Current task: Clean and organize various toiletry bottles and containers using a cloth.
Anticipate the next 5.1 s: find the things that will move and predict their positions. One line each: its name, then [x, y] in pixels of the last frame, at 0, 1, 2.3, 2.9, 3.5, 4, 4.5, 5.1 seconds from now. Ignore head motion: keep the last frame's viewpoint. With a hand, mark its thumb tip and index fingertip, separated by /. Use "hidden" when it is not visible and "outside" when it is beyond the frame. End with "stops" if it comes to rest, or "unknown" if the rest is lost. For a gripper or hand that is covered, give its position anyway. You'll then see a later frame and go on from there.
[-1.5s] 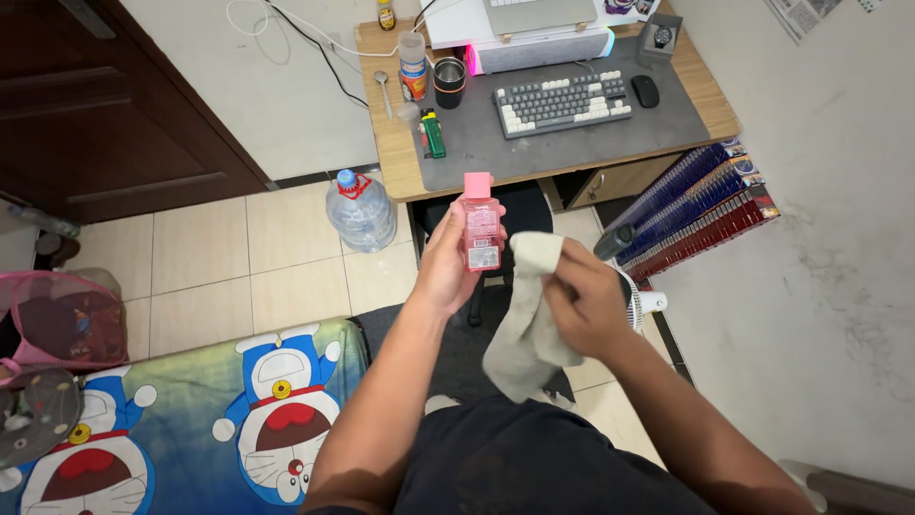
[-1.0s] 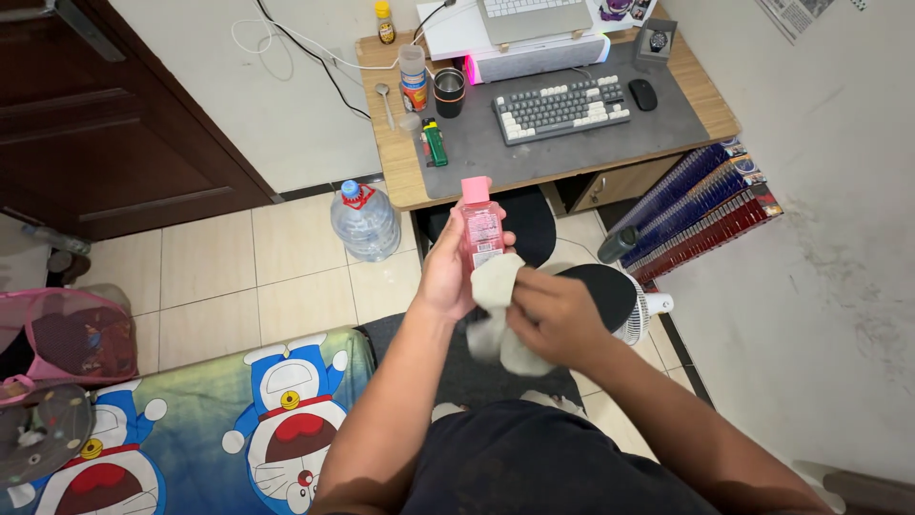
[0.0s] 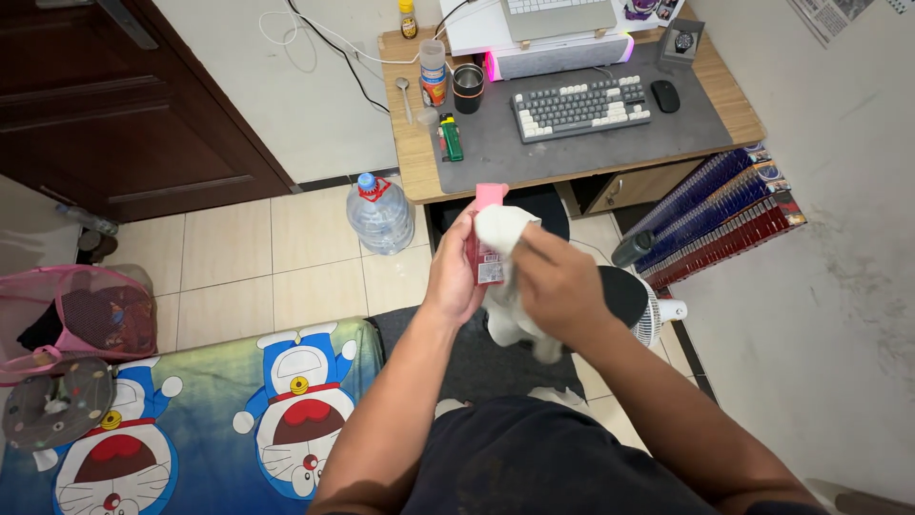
small pink toiletry bottle: [489, 240] [479, 237] [501, 149] [493, 141] [493, 141] hidden hidden hidden
off-white cloth: [510, 283] [530, 326] [534, 175] [530, 173] [586, 280] [607, 322] [544, 316] [579, 422]
left hand: [464, 214]/[497, 189] [473, 206]/[483, 210] [498, 155]/[494, 140] [513, 187]/[500, 154] [568, 264]/[561, 263] [554, 309]/[545, 298] [516, 335]/[500, 316] outside
right hand: [523, 267]/[509, 245] [555, 292]/[538, 282] [511, 151]/[508, 136] [520, 167]/[525, 164] [605, 251]/[602, 249] [631, 273]/[632, 270] [544, 312]/[536, 302] outside

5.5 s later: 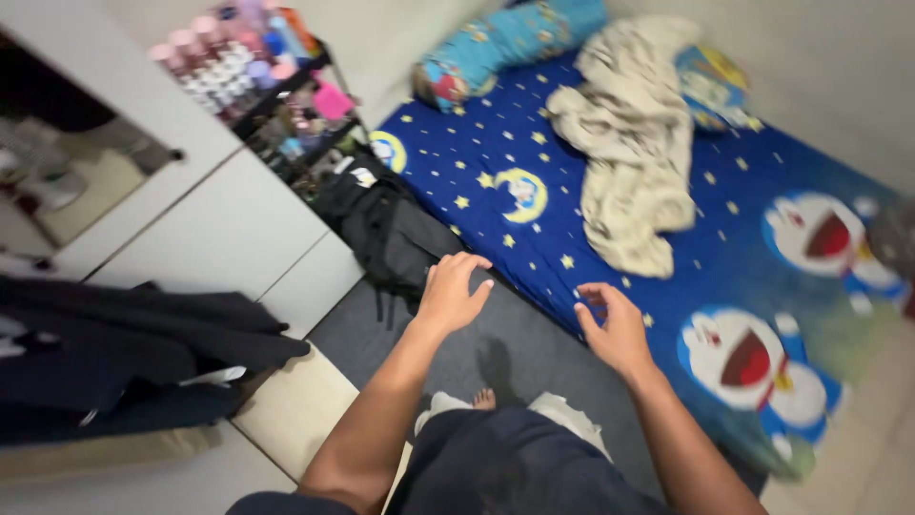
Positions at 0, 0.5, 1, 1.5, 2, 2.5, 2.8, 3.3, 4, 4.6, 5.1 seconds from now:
pink Glad2Glow toiletry bottle: hidden outside outside outside outside outside outside outside [391, 508] outside outside
left hand: [488, 285]/[485, 267] [366, 285]/[359, 271] [284, 225]/[275, 218] [269, 195]/[259, 185] [255, 184]/[245, 176] [241, 182]/[230, 166] [238, 174]/[214, 156] [276, 254]/[262, 251] [401, 457]/[384, 472] outside outside
right hand: [579, 306]/[581, 290] [444, 251]/[439, 237] [323, 208]/[316, 198] [285, 183]/[279, 176] [265, 173]/[260, 167] [258, 178]/[230, 156] [259, 187]/[238, 167] [258, 232]/[234, 231] [375, 435]/[358, 463] outside outside

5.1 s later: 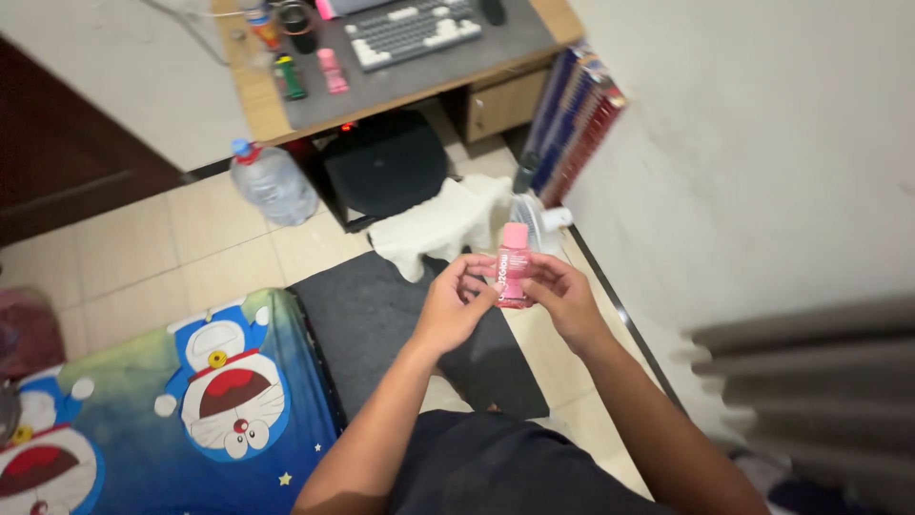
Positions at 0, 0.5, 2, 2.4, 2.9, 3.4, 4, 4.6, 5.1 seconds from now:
pink Glad2Glow toiletry bottle: [512, 266] [420, 181] [419, 150] [426, 43] [425, 30] [420, 20] [428, 23] outside [426, 42]
off-white cloth: [436, 226] [436, 226] [465, 180] [441, 64] [460, 97] [448, 91] [467, 114] [462, 83] [471, 111]
left hand: [498, 288]/[494, 263] [424, 188]/[417, 178] [408, 152]/[421, 143] [417, 45]/[424, 15] [397, 35]/[422, 4] [398, 29]/[407, 1] [409, 30]/outside outside [396, 32]/[415, 15]
right hand: [526, 283]/[521, 259] [428, 205]/[429, 175] [458, 110]/[440, 109] [454, 31]/outside [481, 69]/[468, 40] [472, 63]/[458, 36] [481, 61]/[468, 33] [474, 28]/outside [450, 30]/[447, 2]

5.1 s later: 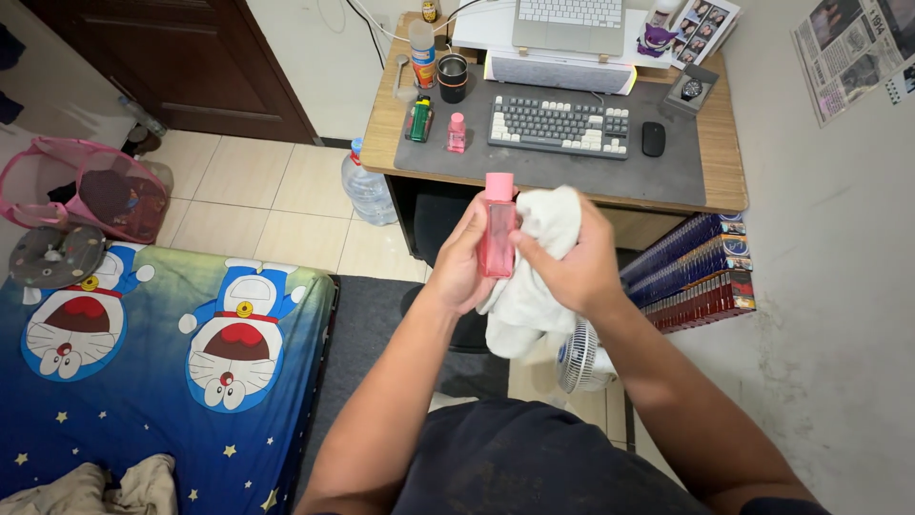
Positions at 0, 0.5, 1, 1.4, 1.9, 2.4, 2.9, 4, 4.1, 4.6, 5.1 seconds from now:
pink Glad2Glow toiletry bottle: [497, 227] [445, 187] [406, 176] [404, 192] [395, 179] [395, 181] [396, 186] [370, 183] [375, 190] [384, 193] [386, 197]
off-white cloth: [533, 279] [453, 270] [398, 264] [392, 264] [378, 245] [367, 246] [374, 250] [357, 249] [362, 222] [368, 219] [380, 225]
left hand: [474, 205]/[505, 192] [424, 171]/[454, 157] [388, 156]/[415, 151] [389, 161]/[416, 171] [369, 154]/[406, 162] [372, 152]/[409, 164] [375, 158]/[408, 169] [348, 149]/[393, 143] [354, 152]/[400, 149] [364, 159]/[404, 151] [376, 171]/[386, 163]
right hand: [518, 239]/[529, 212] [465, 271]/[448, 241] [408, 244]/[402, 219] [401, 254]/[407, 231] [390, 275]/[377, 248] [377, 284]/[361, 254] [386, 279]/[372, 242] [386, 248]/[356, 214] [381, 218]/[353, 174] [384, 223]/[360, 180] [389, 236]/[380, 199]

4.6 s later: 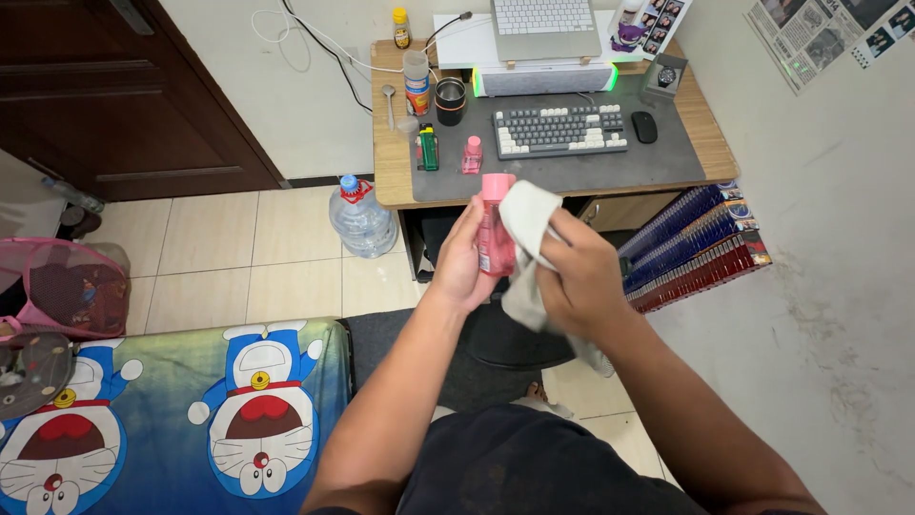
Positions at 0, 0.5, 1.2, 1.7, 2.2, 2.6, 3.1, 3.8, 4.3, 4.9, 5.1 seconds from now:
pink Glad2Glow toiletry bottle: [495, 226] [500, 230] [502, 230] [480, 229] [484, 231] [516, 264] [507, 264] [508, 279] [514, 259] [521, 255] [528, 262]
off-white cloth: [529, 257] [528, 260] [536, 242] [516, 281] [520, 304] [564, 281] [553, 284] [555, 287] [546, 294] [557, 285] [572, 281]
left hand: [473, 196]/[505, 180] [489, 206]/[492, 195] [476, 208]/[490, 174] [445, 208]/[487, 192] [449, 200]/[484, 198] [502, 231]/[512, 240] [532, 272]/[513, 227] [518, 256]/[510, 238] [536, 274]/[519, 231] [539, 262]/[531, 242] [554, 275]/[536, 243]
right hand: [543, 258]/[515, 220] [537, 269]/[525, 233] [541, 257]/[526, 220] [542, 303]/[512, 276] [541, 294]/[525, 263] [584, 255]/[547, 229] [546, 269]/[531, 246] [542, 277]/[534, 252] [548, 249]/[543, 236] [560, 259]/[564, 231] [566, 263]/[568, 235]

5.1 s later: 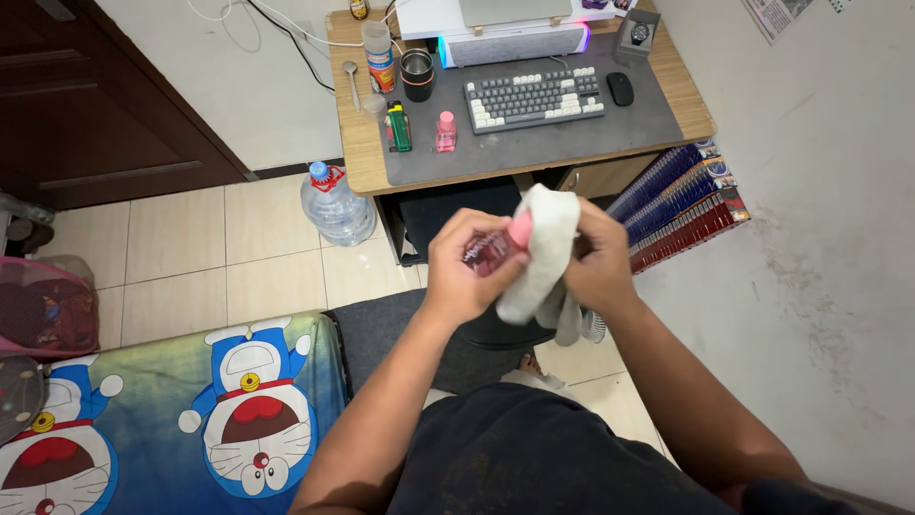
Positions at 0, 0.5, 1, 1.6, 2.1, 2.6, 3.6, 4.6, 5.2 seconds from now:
pink Glad2Glow toiletry bottle: [497, 245] [532, 246] [540, 255] [536, 247] [542, 248] [526, 253] [499, 140] [462, 97] [460, 72]
off-white cloth: [545, 260] [562, 245] [555, 241] [560, 251] [562, 312] [546, 347] [523, 282] stops
left hand: [525, 256]/[505, 224] [531, 248]/[521, 213] [546, 256]/[533, 236] [509, 229]/[545, 234] [517, 223]/[552, 223] [503, 235]/[528, 236] [494, 168]/[483, 148] [471, 148]/[454, 140] [427, 209]/[407, 196]
right hand: [536, 242]/[536, 213] [560, 215]/[569, 204] [547, 219]/[553, 197] [562, 249]/[555, 228] [559, 281]/[561, 246] [585, 306]/[556, 300] [500, 173]/[504, 161] [465, 129]/[463, 111] [441, 204]/[433, 195]

